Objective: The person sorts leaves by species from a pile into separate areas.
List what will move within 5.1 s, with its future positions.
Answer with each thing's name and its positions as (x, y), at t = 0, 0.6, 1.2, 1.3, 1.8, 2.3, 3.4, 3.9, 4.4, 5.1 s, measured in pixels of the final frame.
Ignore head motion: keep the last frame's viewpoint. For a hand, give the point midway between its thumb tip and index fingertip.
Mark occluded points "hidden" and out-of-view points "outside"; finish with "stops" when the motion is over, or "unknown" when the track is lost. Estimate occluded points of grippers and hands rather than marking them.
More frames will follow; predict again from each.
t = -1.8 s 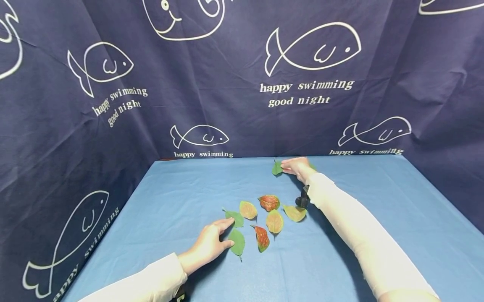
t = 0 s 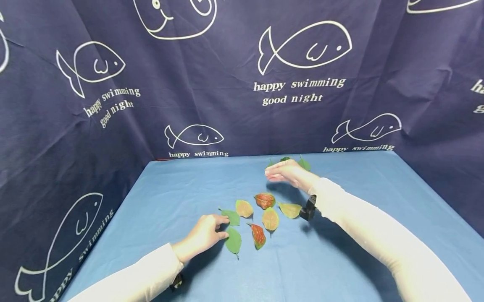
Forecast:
oval green leaf: (232, 217) (232, 217) (232, 217) (232, 217) (232, 217) (231, 216) (227, 219) (224, 211) (223, 201) (229, 188)
broad oval green leaf: (234, 240) (234, 240) (234, 240) (234, 240) (234, 240) (232, 241) (233, 243) (228, 223) (234, 206) (248, 182)
red leaf with yellow underside: (265, 200) (265, 200) (264, 205) (264, 206) (263, 209) stops
left hand: (234, 231) (226, 213) (230, 212) (231, 213) (230, 214) (228, 215) (222, 216) (221, 215) (219, 205) (225, 192)
right hand: (271, 173) (253, 194) (241, 219) (239, 223) (235, 235) (235, 246) (238, 240) (235, 218) (242, 200) (257, 177)

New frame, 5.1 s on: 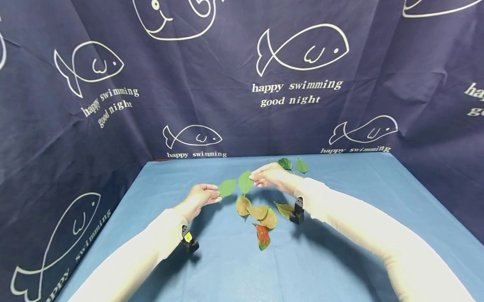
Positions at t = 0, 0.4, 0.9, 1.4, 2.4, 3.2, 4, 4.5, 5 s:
oval green leaf: (227, 188) (232, 183) (236, 178) (235, 173) (237, 170) (239, 169) stops
broad oval green leaf: (246, 182) (252, 176) (257, 168) stops
left hand: (223, 193) (228, 188) (234, 183) (234, 180) (238, 176) (240, 175) stops
right hand: (255, 177) (261, 172) (267, 164) (267, 162) (265, 161) (266, 163) (267, 163) (268, 163) (271, 162)

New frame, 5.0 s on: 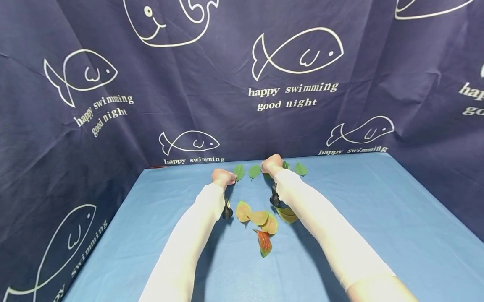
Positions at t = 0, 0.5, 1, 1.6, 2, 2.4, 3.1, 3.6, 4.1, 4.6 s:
left hand: (240, 176) (239, 176) (237, 177) (237, 172) (241, 170) (243, 168) (247, 177) (249, 190) (249, 199) (248, 210)
right hand: (270, 165) (270, 167) (273, 165) (271, 165) (270, 165) (273, 163) (284, 166) (285, 174) (287, 184) (288, 196)

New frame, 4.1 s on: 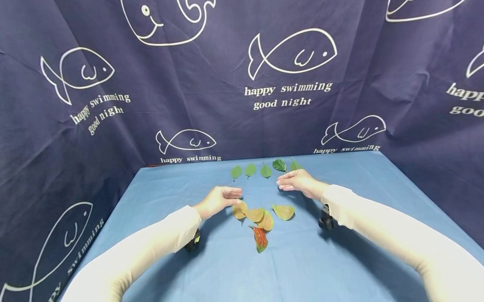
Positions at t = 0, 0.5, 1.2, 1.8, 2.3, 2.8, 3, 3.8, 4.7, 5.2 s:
yellow-green leaf: (284, 211) (284, 211) (284, 211) (284, 211) (284, 212) (285, 210) (286, 210) (286, 200) (295, 182) (303, 179)
orange leaf with green edge: (240, 210) (240, 212) (239, 216) stops
left hand: (245, 196) (244, 207) (241, 215) stops
right hand: (283, 181) (284, 193) (294, 202) (294, 206) (293, 209) (294, 209) (294, 209) (293, 199) (310, 186) (316, 184)

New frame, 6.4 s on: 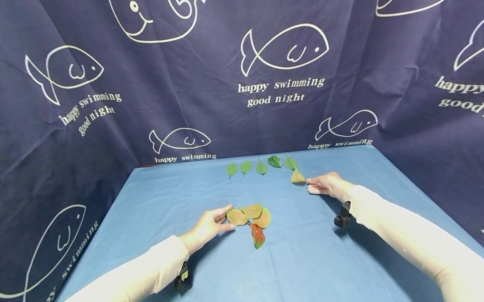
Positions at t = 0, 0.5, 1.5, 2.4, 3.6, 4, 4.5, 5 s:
right hand: (312, 182) (308, 183) (285, 189) (272, 204) (269, 209) (269, 210) (271, 210) (274, 208)

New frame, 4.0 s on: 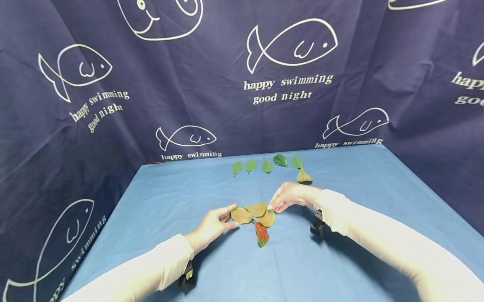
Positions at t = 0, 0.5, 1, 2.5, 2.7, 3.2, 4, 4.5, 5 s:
oval yellow-orange leaf: (268, 218) (268, 218) (272, 214) (283, 175) (285, 174) (288, 172) stops
right hand: (274, 209) (276, 209) (278, 207) (291, 169) (292, 168) (296, 164) (298, 166) (297, 165) (298, 155)

